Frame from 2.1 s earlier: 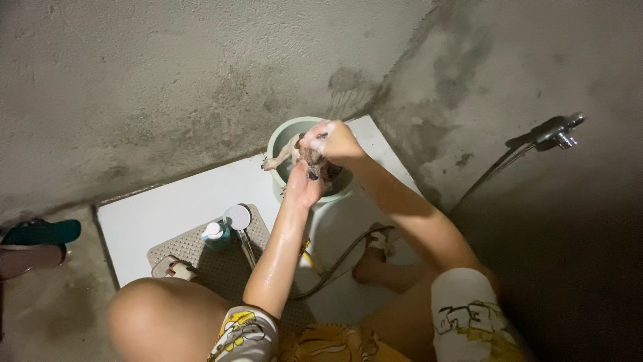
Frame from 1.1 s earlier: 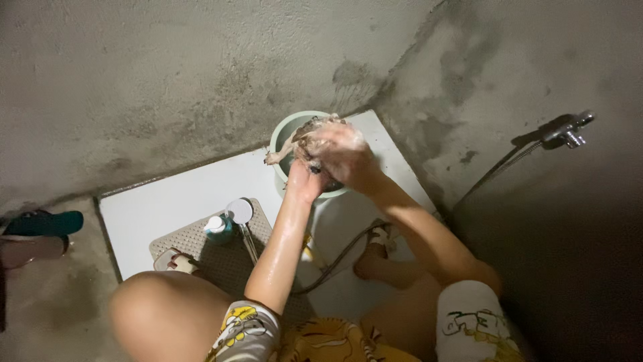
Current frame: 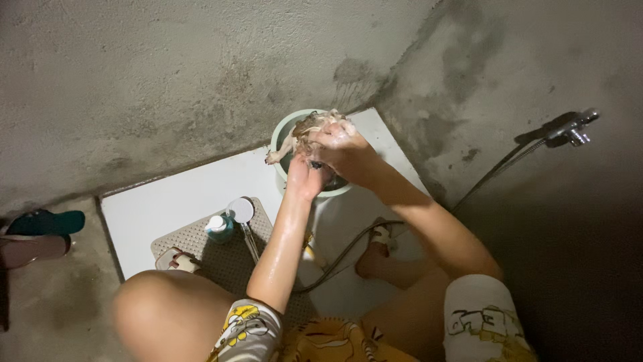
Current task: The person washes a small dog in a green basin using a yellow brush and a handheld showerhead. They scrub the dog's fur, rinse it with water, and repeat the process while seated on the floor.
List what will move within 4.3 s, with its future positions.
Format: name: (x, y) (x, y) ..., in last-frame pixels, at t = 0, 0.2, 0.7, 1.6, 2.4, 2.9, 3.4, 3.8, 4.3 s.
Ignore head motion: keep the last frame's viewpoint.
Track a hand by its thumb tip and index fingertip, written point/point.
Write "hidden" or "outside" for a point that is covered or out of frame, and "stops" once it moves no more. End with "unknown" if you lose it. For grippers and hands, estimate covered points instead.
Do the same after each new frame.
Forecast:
small wet brown and white dog: (313, 139) (313, 139) (313, 134) (314, 155) (310, 157) (313, 153) (321, 146) (320, 134) (312, 146)
left hand: (309, 142)/(324, 131) (310, 140)/(328, 131) (305, 138)/(320, 131) (288, 150)/(302, 129) (272, 154)/(292, 143) (261, 154)/(297, 141) (269, 152)/(309, 137) (296, 122)/(294, 113) (285, 135)/(304, 120)
right hand: (318, 155)/(313, 152) (321, 156)/(321, 153) (326, 140)/(327, 142) (336, 171)/(318, 153) (302, 181)/(324, 159) (301, 180)/(330, 151) (311, 168)/(334, 152) (332, 137)/(340, 135) (332, 146)/(339, 132)

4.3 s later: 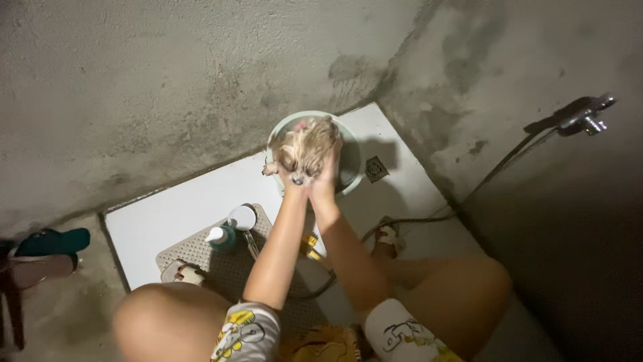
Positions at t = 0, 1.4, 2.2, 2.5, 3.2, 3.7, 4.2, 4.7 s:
small wet brown and white dog: (309, 148) (305, 156) (299, 158) (302, 146) (296, 138) (271, 131) stops
left hand: (280, 140)/(299, 122) (303, 187)/(278, 178) (229, 151)/(220, 147) (251, 135)/(246, 127) (240, 175)/(240, 168) (252, 204)/(244, 196) (262, 230)/(253, 207) (191, 133)/(199, 136)
right hand: (330, 148)/(336, 132) (281, 171)/(279, 179) (292, 184)/(282, 135) (260, 154)/(261, 150) (258, 123)/(253, 138) (235, 200)/(238, 188) (271, 236)/(272, 231) (256, 159)/(253, 160)

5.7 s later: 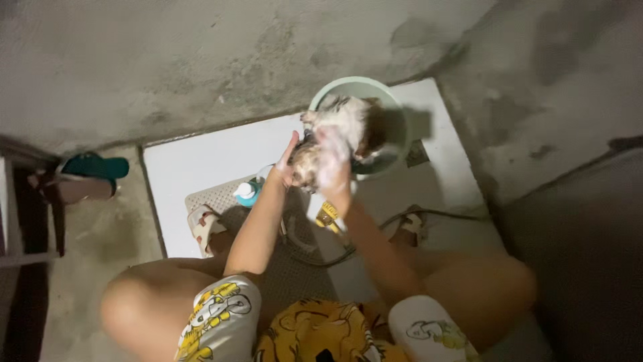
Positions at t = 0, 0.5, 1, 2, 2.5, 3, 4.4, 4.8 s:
small wet brown and white dog: (334, 133) (346, 130) (337, 133) (342, 136) (337, 133) (345, 133) (349, 131) (360, 140)
left hand: (293, 127)/(323, 138) (295, 137)/(329, 131) (312, 135)/(331, 128) (314, 145)/(338, 132) (309, 149)/(339, 139) (333, 138)/(347, 131) (332, 139)/(361, 137) (335, 125)/(369, 127)
right hand: (318, 145)/(309, 131) (314, 142)/(318, 136) (312, 150)/(305, 143) (333, 156)/(327, 145) (327, 161)/(321, 154) (320, 188)/(320, 154) (327, 167)/(333, 145) (370, 173)/(390, 163)

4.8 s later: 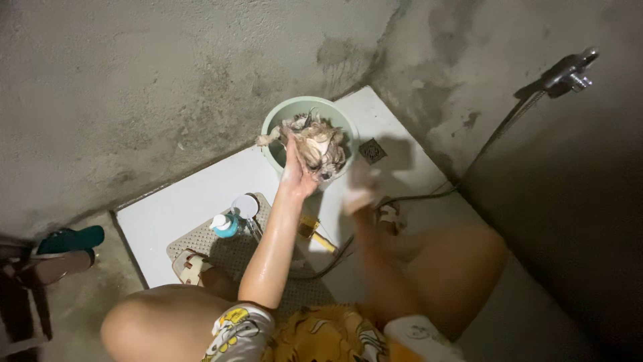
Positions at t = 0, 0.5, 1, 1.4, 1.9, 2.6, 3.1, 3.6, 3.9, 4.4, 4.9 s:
small wet brown and white dog: (315, 144) (313, 127) (306, 129) (307, 128) (307, 115) (301, 126) (302, 127) (289, 127) (256, 130) (286, 131) (324, 136)
chrome handheld showerhead: (247, 214) (247, 214) (247, 214) (247, 214) (247, 214) (247, 214) (247, 214) (256, 226) (259, 237) (304, 141) (310, 133)
left hand: (289, 135)/(320, 130) (285, 135)/(317, 129) (289, 145)/(292, 140) (285, 151)/(290, 152) (300, 141)/(288, 120) (290, 152)/(279, 146) (263, 154)/(250, 138) (266, 155)/(270, 137) (279, 151)/(280, 134) (254, 147)/(238, 117) (279, 153)/(265, 143)
right hand: (328, 163)/(342, 150) (316, 165)/(314, 158) (298, 158)/(295, 162) (309, 172)/(300, 159) (307, 143)/(305, 138) (276, 148)/(273, 147) (276, 232)/(279, 231) (257, 238)/(264, 236) (267, 255)/(277, 254) (322, 178)/(327, 166) (323, 166)/(328, 185)

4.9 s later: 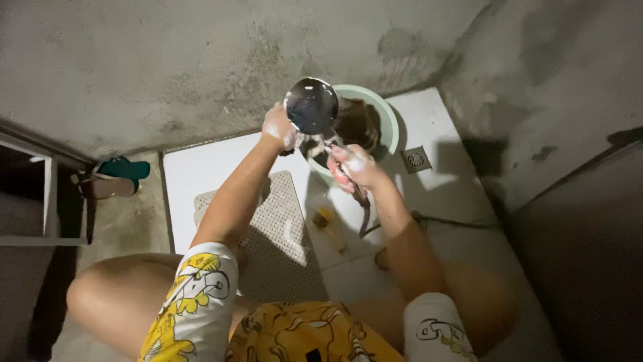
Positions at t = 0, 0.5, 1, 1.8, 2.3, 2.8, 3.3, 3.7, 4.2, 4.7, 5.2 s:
small wet brown and white dog: (347, 121) (347, 117) (309, 105) (296, 91) stops
chrome handheld showerhead: (315, 115) (322, 120) (297, 108) (295, 56) (261, 83) (311, 97) (320, 99) (268, 149) (229, 135) (236, 107) (228, 113)
teal pump shampoo bottle: (240, 185) (240, 185) (240, 185) (206, 161) (189, 176) stops
left hand: (304, 126)/(295, 112) (303, 100)/(296, 103) (276, 137)/(261, 100) (205, 155)/(194, 148) (280, 100)/(259, 81) (327, 82)/(317, 59) (352, 138)/(351, 133) (329, 156)/(311, 145) (291, 146)/(278, 136) (282, 120)/(286, 118) (288, 131)/(277, 129)
right hand: (334, 152)/(335, 172) (344, 158)/(345, 181) (337, 155)/(338, 180) (358, 124)/(351, 150) (327, 114)/(322, 141) (360, 118)/(346, 144) (362, 116)/(342, 121) (329, 78)/(320, 90) (308, 74)/(299, 76) (288, 146)/(288, 127) (304, 148)/(300, 149)

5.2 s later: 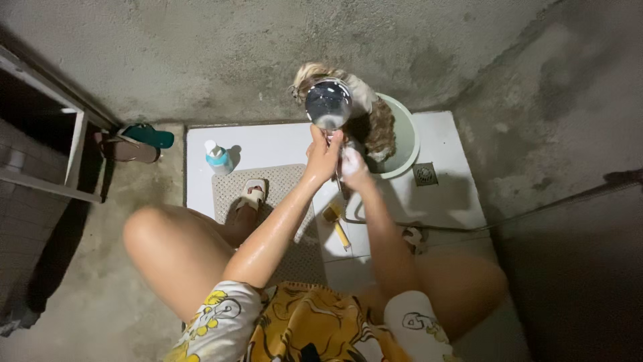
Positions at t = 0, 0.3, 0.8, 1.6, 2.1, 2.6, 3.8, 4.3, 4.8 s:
small wet brown and white dog: (360, 109) (360, 109) (360, 109) (360, 109) (360, 109) (360, 109) (360, 109) (341, 109) (349, 102)
chrome handheld showerhead: (329, 111) (350, 124) (348, 130) (354, 105) (358, 136) (352, 137) (381, 141) (379, 136) (378, 125)
left hand: (339, 134)/(326, 130) (356, 151)/(344, 147) (355, 151)/(340, 148) (360, 124)/(347, 127) (331, 110)/(343, 112) (334, 98)/(345, 97) (312, 155)/(324, 143) (297, 119)/(292, 83) (329, 98)/(317, 80)
right hand: (342, 152)/(336, 153) (345, 92)/(331, 94) (327, 77)/(323, 82) (357, 139)/(343, 146) (366, 157)/(352, 175) (358, 156)/(347, 175) (395, 149)/(365, 172) (386, 152)/(370, 174) (385, 141)/(366, 163)

